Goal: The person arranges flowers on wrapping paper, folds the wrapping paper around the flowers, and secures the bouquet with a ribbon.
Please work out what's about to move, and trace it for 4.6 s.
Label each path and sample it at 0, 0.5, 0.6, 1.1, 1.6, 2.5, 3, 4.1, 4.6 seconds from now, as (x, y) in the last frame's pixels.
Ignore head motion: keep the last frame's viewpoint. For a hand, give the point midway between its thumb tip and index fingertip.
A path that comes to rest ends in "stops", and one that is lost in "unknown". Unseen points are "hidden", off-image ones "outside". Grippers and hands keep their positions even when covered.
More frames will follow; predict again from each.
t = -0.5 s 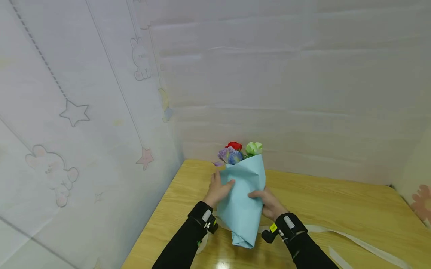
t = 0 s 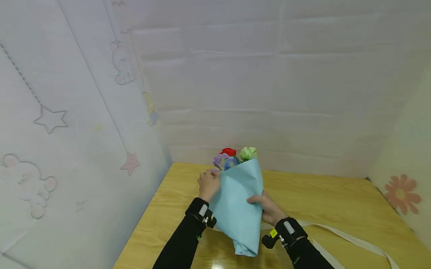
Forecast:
flower bouquet in light blue wrapping paper: (241, 197) (247, 200) (247, 201) (255, 202) (254, 203) (256, 204) (259, 205) (261, 212) (261, 212)
left hand: (222, 175) (225, 176) (227, 175) (233, 179) (250, 183) (250, 190) (254, 187) (254, 188) (257, 204)
right hand: (251, 195) (261, 198) (262, 198) (269, 200) (263, 201) (266, 200) (268, 202) (268, 207) (272, 209)

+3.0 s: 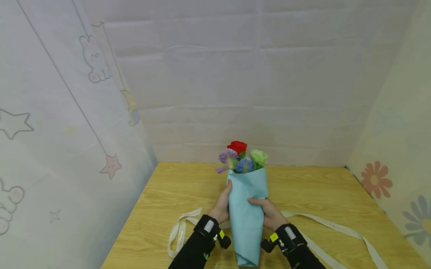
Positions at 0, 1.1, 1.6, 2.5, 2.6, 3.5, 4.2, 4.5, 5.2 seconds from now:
long cream ribbon: (289, 214) (289, 214) (289, 214) (289, 214) (289, 214) (289, 214) (272, 217) (272, 214) (273, 213)
left hand: (241, 183) (241, 183) (244, 199) (251, 204) (252, 206) (242, 195) (225, 215) (225, 207) (200, 207)
right hand: (254, 196) (255, 202) (259, 202) (261, 202) (260, 203) (273, 202) (286, 217) (290, 217) (313, 219)

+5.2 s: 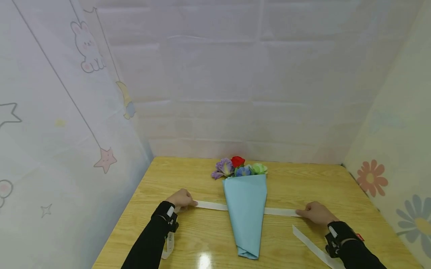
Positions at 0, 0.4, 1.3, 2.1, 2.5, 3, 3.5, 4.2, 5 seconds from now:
long cream ribbon: (269, 211) (269, 212) (267, 202) (271, 214) (265, 205) (261, 204) (255, 200) (252, 200) (256, 202)
left hand: (196, 203) (200, 192) (239, 178) (258, 179) (260, 182) (260, 194) (258, 187) (253, 184) (255, 197)
right hand: (308, 216) (310, 208) (279, 188) (263, 191) (260, 191) (256, 187) (258, 179) (252, 185) (258, 186)

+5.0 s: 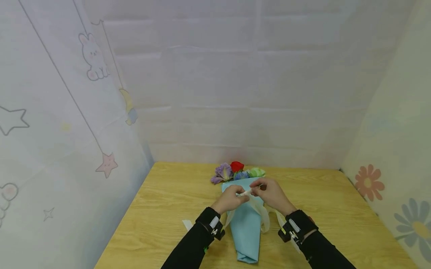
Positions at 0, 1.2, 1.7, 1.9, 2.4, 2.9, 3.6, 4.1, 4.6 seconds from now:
long cream ribbon: (252, 200) (247, 195) (246, 195) (246, 196) (245, 198) (244, 203) (246, 210) stops
left hand: (253, 200) (239, 193) (234, 189) (234, 190) (227, 193) (223, 198) (210, 202) (208, 196) (201, 201)
right hand: (256, 189) (261, 194) (262, 194) (264, 195) (274, 192) (272, 202) (292, 202) (283, 213) (304, 203)

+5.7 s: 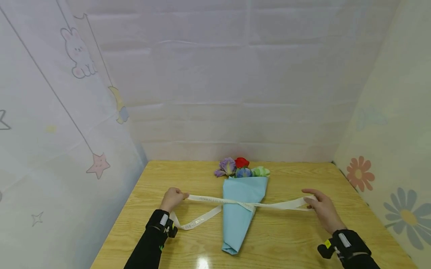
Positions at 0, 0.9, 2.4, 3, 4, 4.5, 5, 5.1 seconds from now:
left hand: (188, 198) (180, 201) (181, 192) (220, 209) (203, 213) (203, 186) (233, 174) (236, 173)
right hand: (308, 194) (336, 209) (334, 203) (279, 222) (292, 217) (305, 216) (290, 195) (288, 192)

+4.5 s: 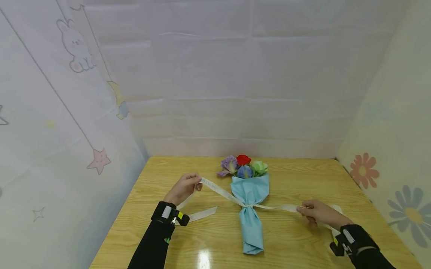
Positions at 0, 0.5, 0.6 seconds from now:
left hand: (205, 183) (235, 171) (238, 170)
right hand: (307, 213) (292, 192) (290, 189)

